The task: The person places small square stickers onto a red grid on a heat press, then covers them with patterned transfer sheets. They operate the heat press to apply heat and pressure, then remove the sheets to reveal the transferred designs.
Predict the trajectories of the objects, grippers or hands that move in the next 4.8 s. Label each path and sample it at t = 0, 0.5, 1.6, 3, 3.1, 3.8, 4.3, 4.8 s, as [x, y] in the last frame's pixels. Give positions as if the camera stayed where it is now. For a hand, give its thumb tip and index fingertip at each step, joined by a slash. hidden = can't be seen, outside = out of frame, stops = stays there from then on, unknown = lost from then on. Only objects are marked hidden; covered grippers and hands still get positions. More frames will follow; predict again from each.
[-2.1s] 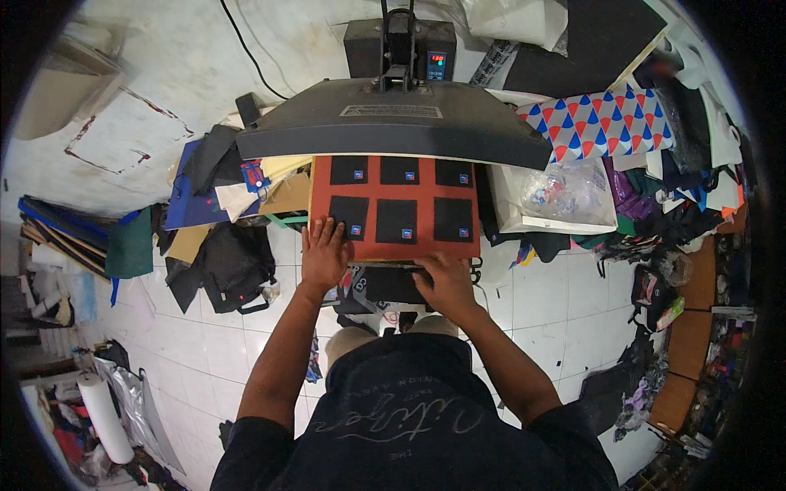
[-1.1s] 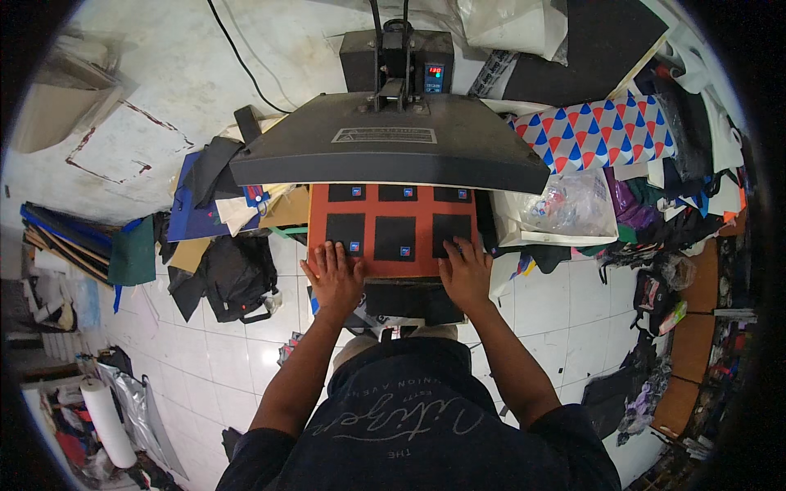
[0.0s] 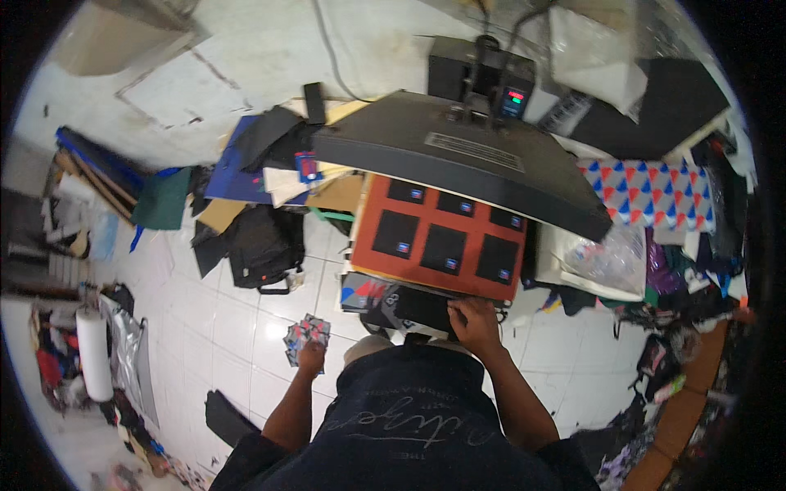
left hand: [321, 344]/[318, 345] [342, 354]/[339, 350] [334, 324]/[334, 328] [394, 369]/[392, 369] stops
right hand: [452, 312]/[453, 304] [422, 309]/[424, 301] [604, 319]/[603, 319] [598, 269]/[606, 255] [597, 267]/[606, 254] [598, 265]/[602, 259] [596, 260]/[597, 256] [594, 259]/[596, 255]

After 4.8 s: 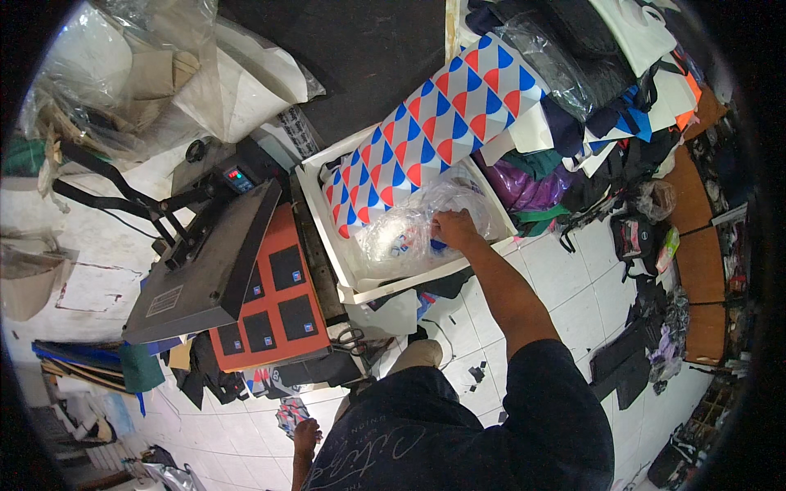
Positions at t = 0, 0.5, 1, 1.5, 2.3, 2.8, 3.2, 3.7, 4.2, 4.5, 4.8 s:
stack of patterned transfer sheets: [437, 239] [445, 221] [472, 215] [361, 311] [259, 387] [241, 381] [239, 387] [227, 388] [226, 408] [237, 405] [230, 405]
red and blue transfer sheet: hidden hidden hidden hidden hidden hidden hidden [237, 362] [244, 331] [247, 327] [236, 334]
left hand: [315, 422]/[317, 420] [318, 421]/[320, 420] [325, 421]/[325, 419] [315, 365]/[330, 338] [252, 390]/[256, 380] [230, 385]/[235, 376] [233, 389]/[234, 380] [221, 391]/[222, 384] [223, 409]/[223, 404] [231, 407]/[235, 402] [225, 406]/[228, 401]
right hand: [434, 231]/[438, 223] [449, 207]/[454, 202] [492, 206]/[496, 203] [387, 296]/[389, 292] [279, 386]/[283, 378] [257, 381]/[264, 378] [246, 370]/[254, 364] [244, 343]/[253, 340] [250, 311]/[256, 306] [254, 309]/[263, 304] [252, 324]/[254, 316]

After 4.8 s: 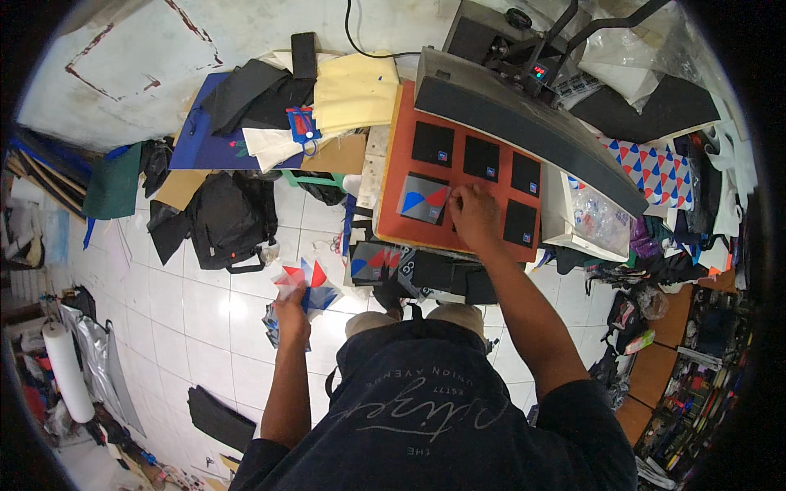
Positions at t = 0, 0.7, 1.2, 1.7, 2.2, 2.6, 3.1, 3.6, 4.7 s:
stack of patterned transfer sheets: [308, 285] [318, 283] [321, 287] [321, 288] [320, 289] [321, 290] [385, 275] [399, 284] [377, 280]
left hand: [303, 284]/[303, 277] [315, 283]/[313, 278] [315, 285]/[315, 281] [316, 287]/[316, 282] [316, 287]/[316, 284] [318, 290]/[317, 284] [381, 276]/[379, 265] [401, 285]/[398, 271] [371, 284]/[371, 277]
right hand: [453, 199]/[460, 192] [434, 222]/[443, 208] [434, 222]/[442, 208] [433, 220]/[443, 207] [434, 220]/[444, 207] [445, 230]/[454, 224] [408, 284]/[415, 274] [427, 273]/[431, 265] [493, 205]/[505, 197]

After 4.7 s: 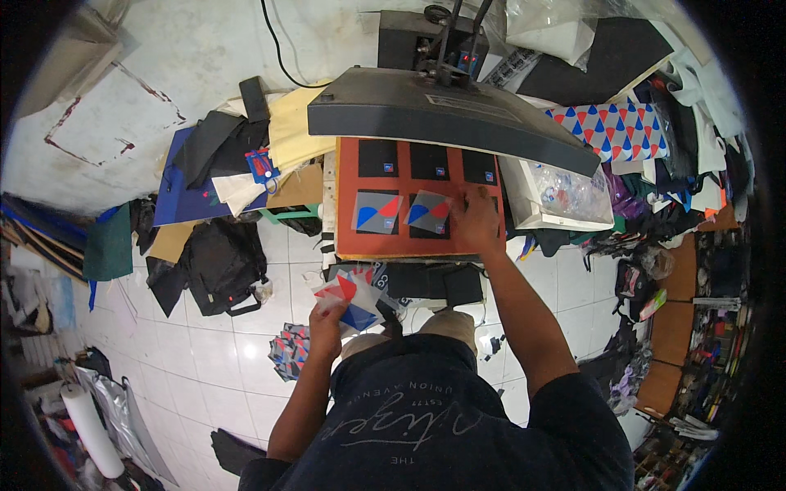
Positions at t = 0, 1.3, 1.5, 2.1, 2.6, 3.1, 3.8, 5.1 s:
stack of patterned transfer sheets: [350, 298] [352, 300] [352, 300] [352, 300] [351, 301] [349, 302] [396, 295] [436, 313]
left hand: [344, 303]/[345, 296] [346, 303]/[345, 295] [346, 304]/[345, 296] [346, 304]/[345, 297] [346, 304]/[346, 298] [345, 306]/[344, 298] [393, 298]/[390, 289] [438, 312]/[431, 306]
right hand: [451, 204]/[462, 193] [436, 231]/[443, 217] [436, 231]/[443, 217] [437, 230]/[444, 217] [438, 230]/[445, 217] [453, 222]/[458, 212] [413, 304]/[419, 289] [499, 230]/[497, 232]

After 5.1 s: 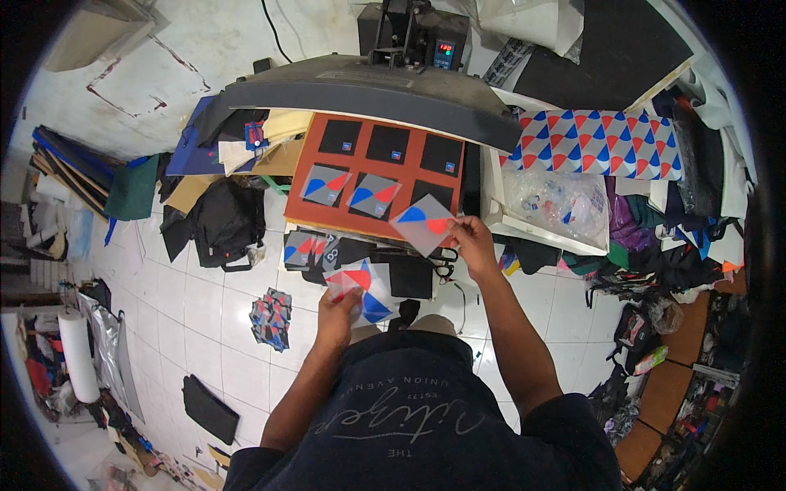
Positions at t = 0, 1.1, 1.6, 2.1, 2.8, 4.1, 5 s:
red and blue transfer sheet: [425, 225] [430, 205] stops
right hand: [449, 223]/[451, 226] [448, 197]/[455, 191] [443, 224]/[453, 210] [444, 227]/[453, 213] stops

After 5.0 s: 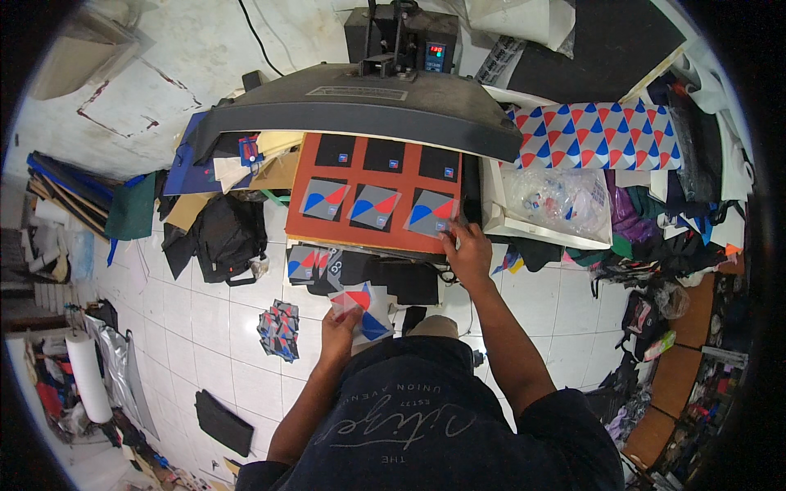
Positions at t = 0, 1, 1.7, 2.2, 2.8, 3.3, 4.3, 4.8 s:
stack of patterned transfer sheets: [361, 311] [362, 310] [362, 309] [366, 296] [361, 287] [326, 292] [252, 277] [256, 274]
red and blue transfer sheet: hidden hidden hidden hidden hidden [333, 288] [341, 153] [349, 157]
left hand: [360, 310]/[358, 304] [360, 309]/[359, 302] [361, 309]/[360, 303] [368, 298]/[364, 290] [360, 295]/[355, 284] [321, 292]/[323, 280] [250, 277]/[251, 274] [253, 275]/[255, 272]
right hand: [444, 237]/[452, 224] [444, 240]/[452, 226] [446, 241]/[456, 226] [391, 311]/[398, 299] [389, 286]/[390, 281] [330, 265]/[330, 253] [358, 141]/[372, 128] [363, 166]/[372, 150]

